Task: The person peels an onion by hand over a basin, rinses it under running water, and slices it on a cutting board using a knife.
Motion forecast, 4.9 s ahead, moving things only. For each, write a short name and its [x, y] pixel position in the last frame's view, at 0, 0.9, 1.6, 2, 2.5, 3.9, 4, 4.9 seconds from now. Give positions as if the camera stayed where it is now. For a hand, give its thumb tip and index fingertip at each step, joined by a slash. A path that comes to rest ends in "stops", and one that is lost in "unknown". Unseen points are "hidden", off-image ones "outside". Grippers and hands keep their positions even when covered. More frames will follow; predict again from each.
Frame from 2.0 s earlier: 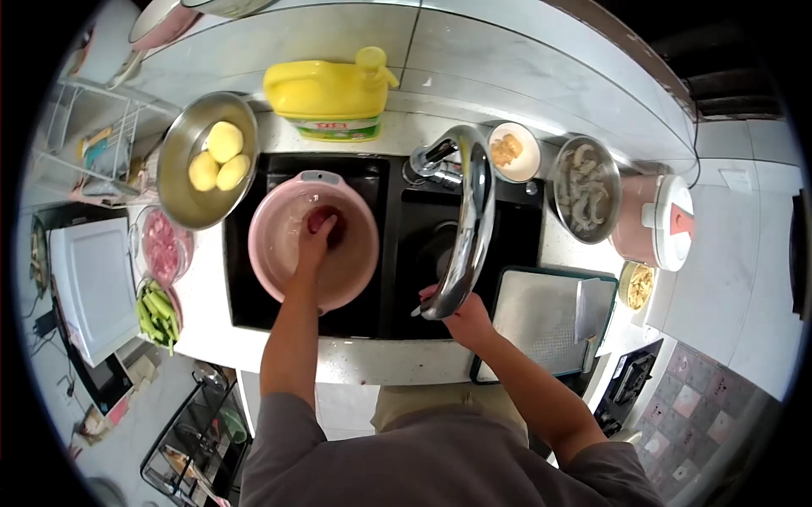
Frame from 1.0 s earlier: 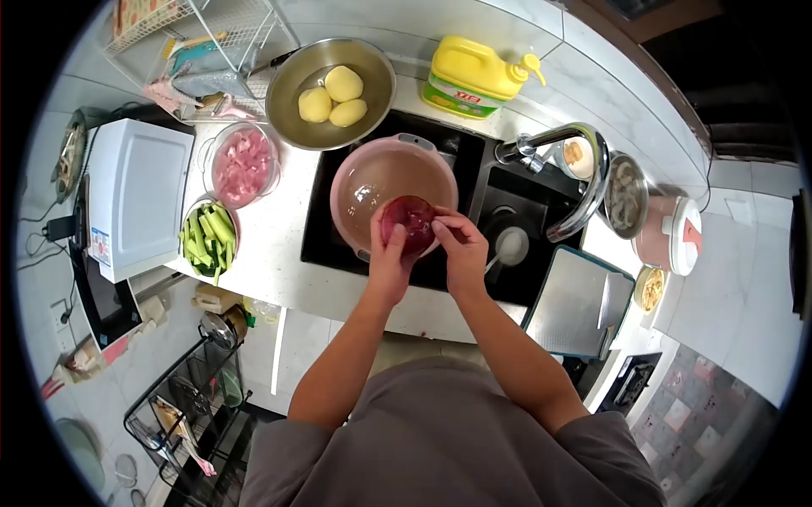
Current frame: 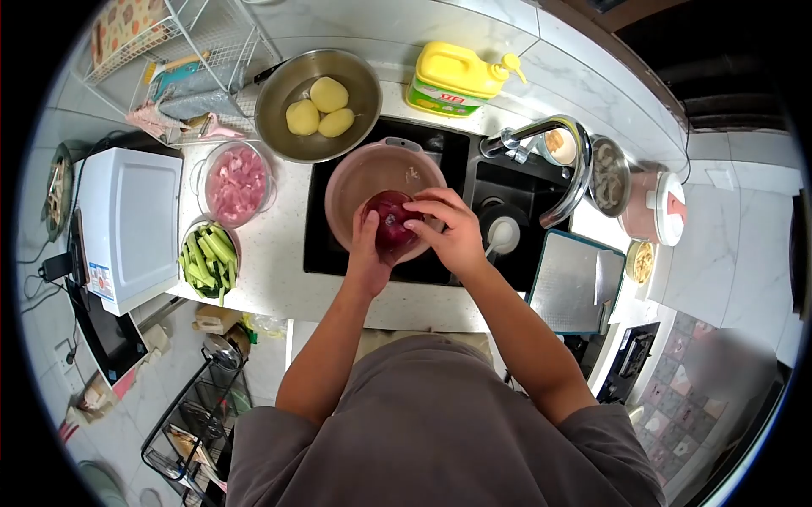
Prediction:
red onion: [392, 219] [395, 234] [397, 236] [398, 232] [405, 232] [396, 237] stops
small onion skin piece: hidden hidden hidden [437, 227] [457, 223] [389, 208] stops
left hand: [369, 208]/[383, 199] [397, 221]/[388, 209] [394, 222]/[389, 210] [400, 222]/[389, 208] [389, 231]/[392, 208] [409, 247]/[383, 206] [414, 248]/[387, 207] [385, 250]/[382, 197]
right hand: [412, 220]/[411, 205] [423, 233]/[427, 228] [415, 238]/[420, 225] [433, 206]/[436, 207] [436, 217]/[426, 206] [420, 229]/[418, 209] [414, 241]/[414, 220] [454, 174]/[453, 174]

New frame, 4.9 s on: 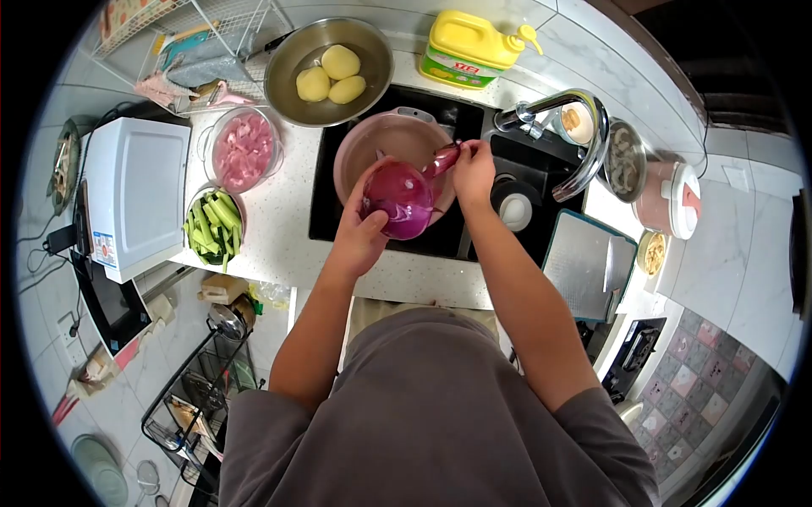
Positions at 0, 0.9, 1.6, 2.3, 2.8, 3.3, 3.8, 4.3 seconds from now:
red onion: [398, 200] [408, 193] [408, 192] [396, 205] [417, 206] [413, 206] [412, 214] [412, 205]
dark red onion skin strip: [441, 160] hidden hidden [443, 176] [428, 160] stops
left hand: [390, 213]/[389, 160] [427, 215]/[397, 163] [429, 213]/[397, 162] [385, 221]/[386, 165] [432, 228]/[409, 167] [430, 226]/[415, 171] [424, 242]/[407, 175] [428, 227]/[406, 172]
right hand: [467, 145]/[465, 145] [439, 196]/[442, 191] [429, 190]/[443, 181] [461, 155]/[468, 164] [441, 205]/[434, 185] [445, 200]/[444, 192] [427, 228]/[430, 187] [438, 181]/[445, 178]

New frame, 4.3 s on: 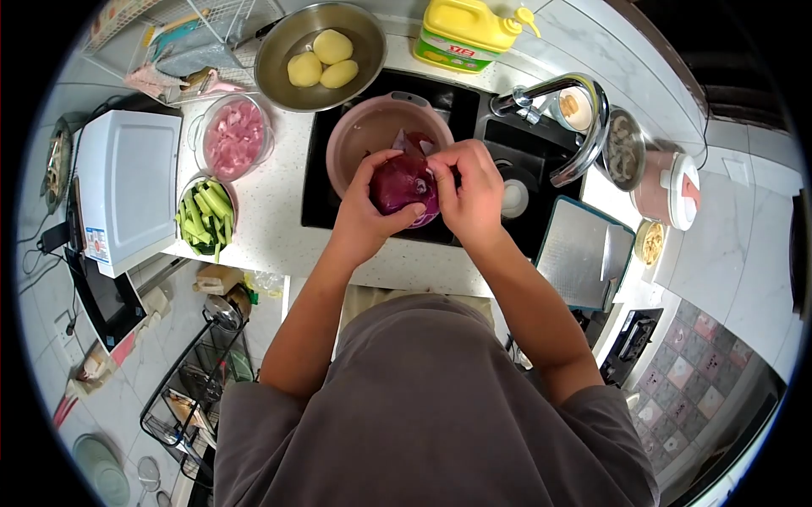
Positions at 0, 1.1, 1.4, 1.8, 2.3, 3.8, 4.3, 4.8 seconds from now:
left hand: [421, 212]/[398, 156] [418, 232]/[397, 160] [397, 230]/[393, 153] [400, 219]/[381, 131] [417, 201]/[372, 126] [423, 203]/[399, 138] [424, 216]/[404, 149] [419, 209]/[400, 151]
right hand: [431, 164]/[438, 161] [457, 134]/[458, 134] [440, 135]/[438, 119] [445, 150]/[442, 157] [429, 133]/[429, 109] [438, 169]/[446, 159] [429, 188]/[443, 183] [431, 163]/[438, 166]

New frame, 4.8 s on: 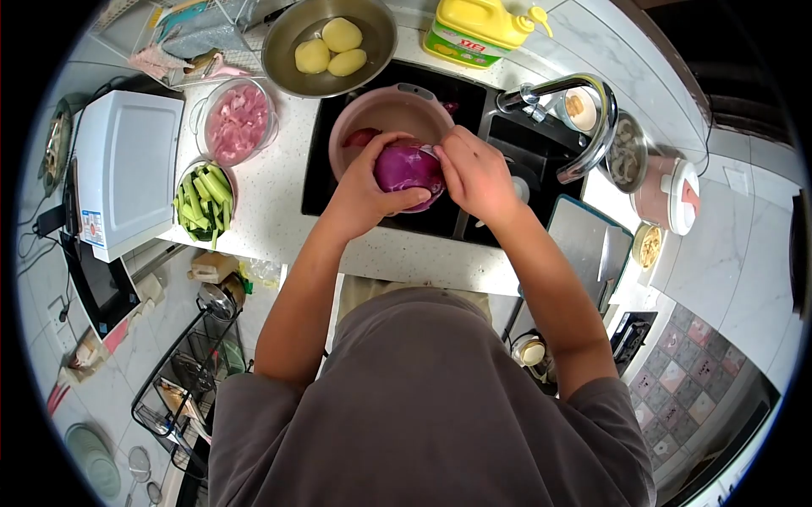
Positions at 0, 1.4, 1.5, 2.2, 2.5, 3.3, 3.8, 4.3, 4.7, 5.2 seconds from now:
red onion: [409, 175] [412, 182] [408, 186] [408, 179] [396, 181] [411, 167] [423, 166] [467, 198] [570, 261] [583, 274]
steel cleaver: [612, 256] [612, 256] [612, 256] [612, 256] [612, 256] [612, 256] [612, 256] [612, 256] [608, 257] [619, 278]
large onion skin piece: [435, 158] [441, 139] [452, 122] [395, 130] stops
left hand: [426, 199]/[409, 140] [407, 185]/[406, 144] [396, 187]/[407, 149] [374, 159]/[410, 163] [362, 164]/[408, 168] [372, 144]/[400, 136] [411, 153]/[402, 145] [484, 196]/[467, 163] [575, 262]/[571, 237] [582, 281]/[589, 261]
right hand: [440, 153]/[447, 156] [460, 90]/[464, 107] [475, 79]/[484, 95] [427, 174]/[427, 155] [423, 132]/[426, 132] [436, 149]/[435, 116] [441, 170]/[435, 136] [562, 236]/[568, 226] [605, 288]/[619, 277] [609, 304]/[618, 289]

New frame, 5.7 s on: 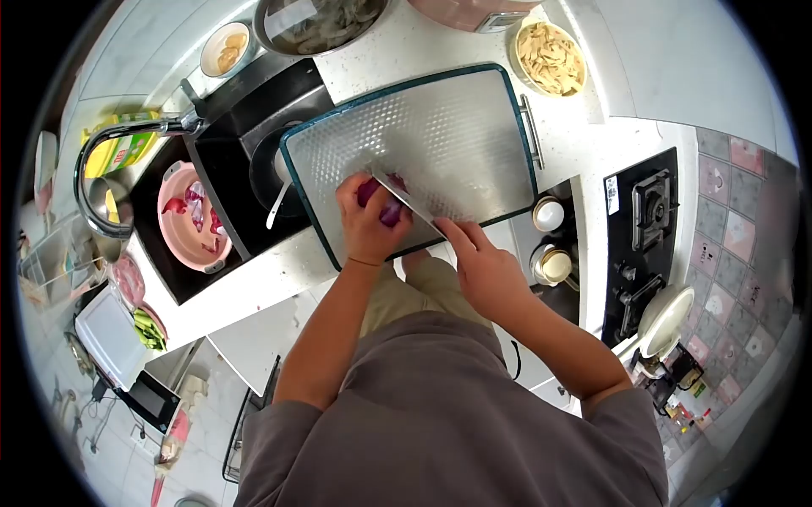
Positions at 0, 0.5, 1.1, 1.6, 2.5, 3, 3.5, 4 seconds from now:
red onion: [383, 200] [377, 199] [377, 199] [377, 197] [366, 187] [371, 183] [362, 179] [357, 181]
steel cleaver: [406, 198] [393, 193] [399, 190] [429, 152] [391, 200] [392, 205] [390, 197] [389, 190]
left hand: [402, 209]/[390, 187] [399, 208]/[385, 184] [398, 207]/[385, 183] [388, 197]/[365, 174] [366, 178]/[357, 170] [370, 182]/[365, 169] [370, 177]/[362, 169] [368, 176]/[359, 169]
right hand: [462, 262]/[443, 224] [454, 257]/[433, 215] [450, 245]/[436, 210] [454, 207]/[453, 172] [429, 275]/[419, 226] [439, 283]/[426, 233] [429, 270]/[418, 227] [421, 257]/[413, 218]

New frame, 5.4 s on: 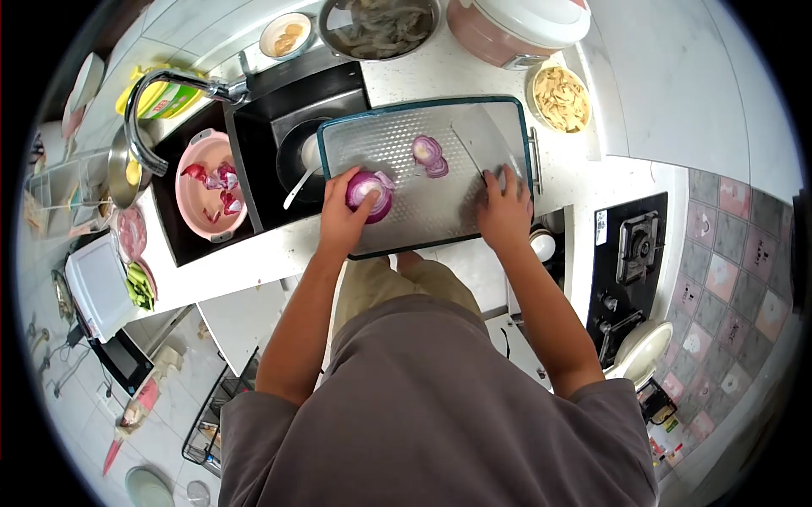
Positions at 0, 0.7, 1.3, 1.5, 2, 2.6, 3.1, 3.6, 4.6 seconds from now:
red onion: [369, 196] [328, 243] [217, 255] [211, 241] [207, 232] [180, 244] [156, 262] [149, 258] [141, 267]
steel cleaver: [472, 157] [501, 160] stops
onion tip slice: [436, 167] [425, 155] hidden hidden hidden hidden hidden hidden hidden
onion root slice: [426, 150] [399, 161] hidden hidden hidden hidden hidden hidden hidden
left hand: [373, 194]/[357, 168] [328, 247]/[315, 218] [230, 259]/[205, 234] [226, 245]/[201, 218] [221, 240]/[199, 210] [196, 264]/[169, 228] [173, 284]/[143, 248] [149, 273]/[148, 256] [155, 282]/[131, 253]
right hand: [492, 204]/[489, 171] [418, 160]/[407, 148] [216, 246]/[210, 228] [215, 228]/[208, 217] [212, 207]/[207, 203] [230, 158]/[226, 153] [176, 221]/[166, 210] [161, 267]/[147, 238] [149, 275]/[152, 257]

